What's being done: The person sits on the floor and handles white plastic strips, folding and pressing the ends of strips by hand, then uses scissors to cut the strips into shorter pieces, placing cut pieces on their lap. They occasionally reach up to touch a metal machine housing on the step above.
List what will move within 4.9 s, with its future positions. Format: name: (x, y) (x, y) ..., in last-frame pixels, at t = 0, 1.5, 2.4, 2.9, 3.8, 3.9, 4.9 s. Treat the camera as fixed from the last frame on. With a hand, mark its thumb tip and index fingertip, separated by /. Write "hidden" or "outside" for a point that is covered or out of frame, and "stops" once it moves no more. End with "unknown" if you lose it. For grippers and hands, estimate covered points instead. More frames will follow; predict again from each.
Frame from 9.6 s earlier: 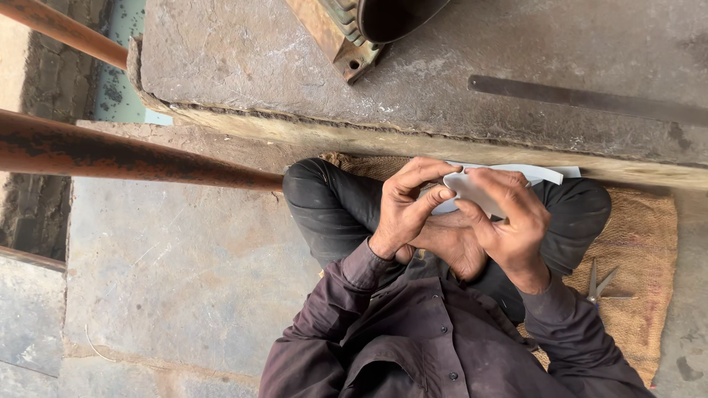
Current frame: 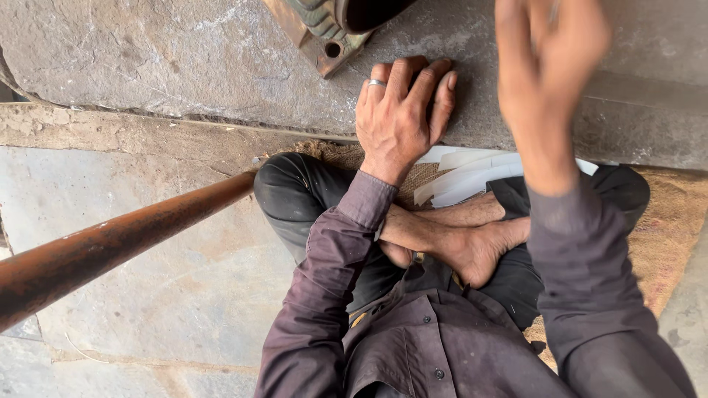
blue-handled scissors: hidden (646, 369) (591, 283) (596, 294) (497, 280) stops
white plastic strip: hidden (441, 224) (465, 210) (453, 217) (469, 261) stops
left hand: (452, 75)/(446, 60) (437, 240)/(450, 229) (461, 231)/(480, 198) (443, 246)/(464, 208) (441, 298)/(482, 257) (442, 298)/(483, 255) (445, 290)/(486, 247)

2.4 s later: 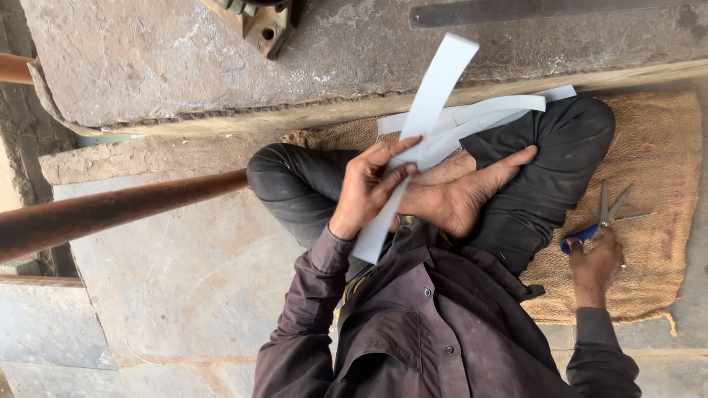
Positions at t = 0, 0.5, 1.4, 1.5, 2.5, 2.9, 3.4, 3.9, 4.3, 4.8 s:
blue-handled scissors: (600, 227) (601, 233) (483, 230) stops
white plastic strip: (412, 149) (395, 152) (420, 191) (419, 193) (420, 197) (420, 198) (421, 198) (421, 199) (422, 199) (407, 217)
left hand: (414, 170)/(421, 135) (396, 183)/(400, 141) (404, 231)/(428, 183) (406, 232)/(430, 183) (409, 226)/(434, 177) (408, 226)/(435, 177) (410, 228)/(437, 178) (412, 229)/(440, 176) (413, 229)/(442, 177) (409, 227)/(436, 172)
right hand: (566, 236)/(604, 220) (592, 231)/(581, 227) (505, 261)/(476, 222) (505, 259)/(475, 221) (506, 254)/(478, 218) (505, 255)/(477, 218) (505, 256)/(477, 219) (508, 253)/(481, 218) (510, 256)/(482, 220) (512, 256)/(488, 221)

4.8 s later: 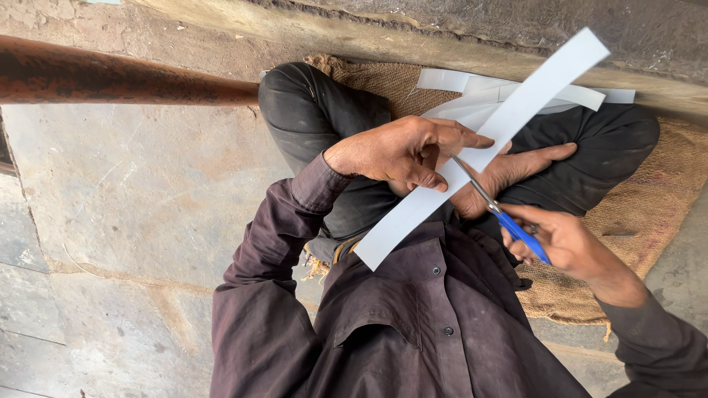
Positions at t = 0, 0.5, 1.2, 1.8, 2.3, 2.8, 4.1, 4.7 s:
blue-handled scissors: (498, 211) (581, 245) (563, 246) (550, 246) (550, 246) (553, 252) (483, 196) (480, 194)
white plastic strip: (442, 186) (420, 184) (430, 200) (424, 211) (286, 127) (405, 195) (490, 75) (505, 76)
short white plastic strip: (529, 97) (508, 96) (515, 118) (519, 169) (516, 163) stops
left hand: (441, 196)/(492, 144) (444, 160)/(476, 134) (447, 178)/(473, 155) (428, 180)/(432, 162) (272, 103)/(267, 100) (410, 172)/(413, 167) (472, 159)/(495, 85) (480, 166)/(503, 96)
right hand: (522, 248)/(503, 207) (572, 242)/(584, 233) (558, 94)/(559, 83) (583, 135)/(598, 118) (607, 217)/(599, 221) (544, 246)/(560, 233) (484, 241)/(463, 181) (481, 235)/(464, 178)

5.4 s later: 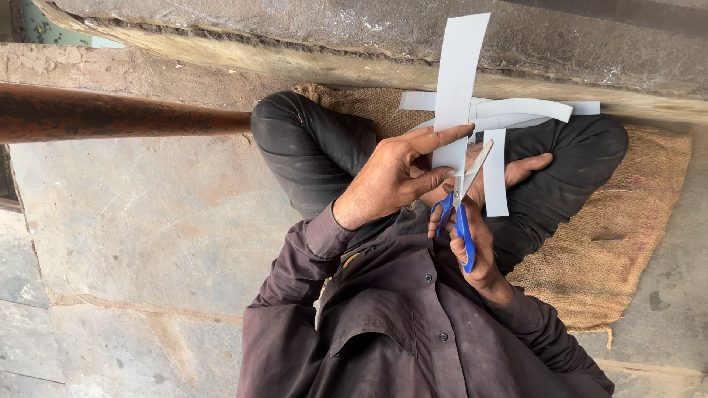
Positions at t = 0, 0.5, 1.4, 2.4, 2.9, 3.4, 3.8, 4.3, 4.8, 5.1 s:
white plastic strip: (456, 96) (457, 97) (465, 97) (465, 95) (461, 102) (456, 97) (457, 103) (457, 101) (444, 84) (452, 93)
left hand: (450, 175)/(470, 124) (452, 179)/(473, 125) (451, 181)/(475, 118) (454, 180)/(482, 115) (450, 163)/(468, 123) (446, 159)/(462, 119) (445, 163)/(461, 122) (443, 161)/(458, 119) (438, 148)/(449, 100) (441, 155)/(455, 110)

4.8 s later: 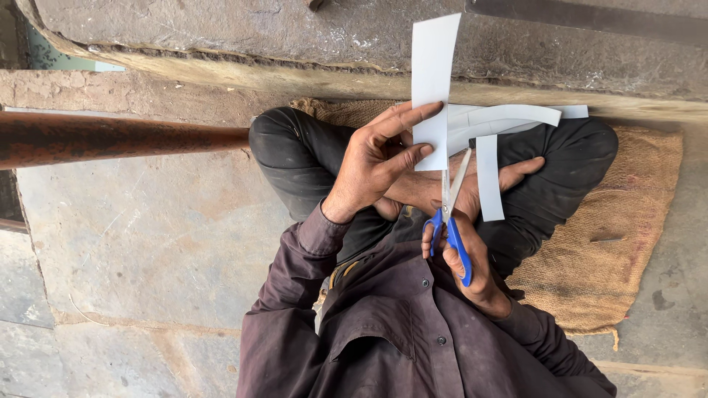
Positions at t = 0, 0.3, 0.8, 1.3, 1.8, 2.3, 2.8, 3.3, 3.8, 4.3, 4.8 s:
blue-handled scissors: (447, 216) (445, 210) (458, 199) (463, 199) (464, 199) (464, 201) (462, 201) (459, 205) (468, 207) (473, 205) (473, 204)
white plastic strip: (431, 93) (440, 101) (451, 114) (457, 117) (460, 122) (460, 121) (461, 118) (457, 119) (458, 133) (462, 143) (462, 143)
left hand: (429, 154)/(437, 108) (433, 162)/(443, 117) (443, 179)/(453, 118) (449, 182)/(462, 120) (450, 182)/(465, 122) (451, 184)/(466, 121) (453, 183)/(468, 116) (448, 146)/(459, 97) (450, 161)/(459, 111) (453, 170)/(464, 122) (451, 170)/(464, 121)
right hand: (449, 248)/(436, 204) (454, 240)/(435, 194) (452, 232)/(450, 182) (455, 231)/(453, 183) (455, 228)/(459, 183) (452, 228)/(459, 184) (451, 226)/(458, 182) (452, 231)/(451, 190) (460, 228)/(453, 186) (459, 222)/(456, 183) (459, 221)/(455, 184)

